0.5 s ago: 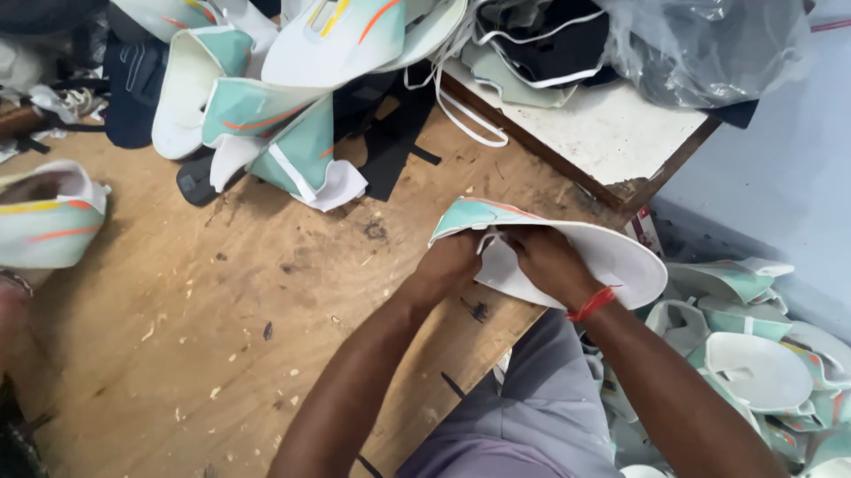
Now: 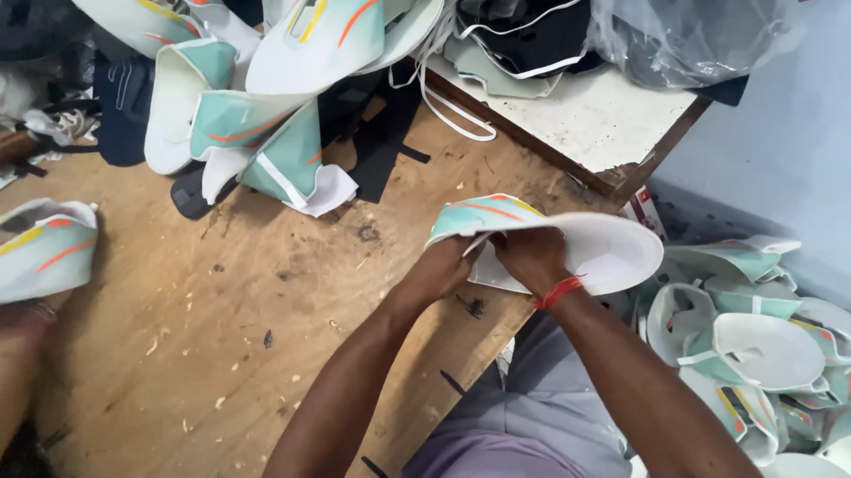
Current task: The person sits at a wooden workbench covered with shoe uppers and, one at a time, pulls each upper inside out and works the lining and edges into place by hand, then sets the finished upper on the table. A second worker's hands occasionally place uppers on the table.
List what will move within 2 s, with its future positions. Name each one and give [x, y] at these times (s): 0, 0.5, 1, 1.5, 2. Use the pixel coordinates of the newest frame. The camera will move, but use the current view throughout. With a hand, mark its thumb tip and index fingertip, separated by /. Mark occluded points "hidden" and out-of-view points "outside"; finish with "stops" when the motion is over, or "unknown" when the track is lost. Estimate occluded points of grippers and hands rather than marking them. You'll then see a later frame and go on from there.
mint and white shoe upper with orange stripes: [548, 243] [545, 248] [534, 256] [524, 268] [635, 296]
left hand: [482, 249]/[496, 235] [490, 289]/[489, 252] [496, 312]/[487, 261] [489, 343]/[483, 329] [562, 257]/[570, 229]
right hand: [494, 236]/[502, 224] [510, 254]/[499, 232] [515, 303]/[490, 298] [484, 296]/[477, 268] [452, 356]/[441, 338]

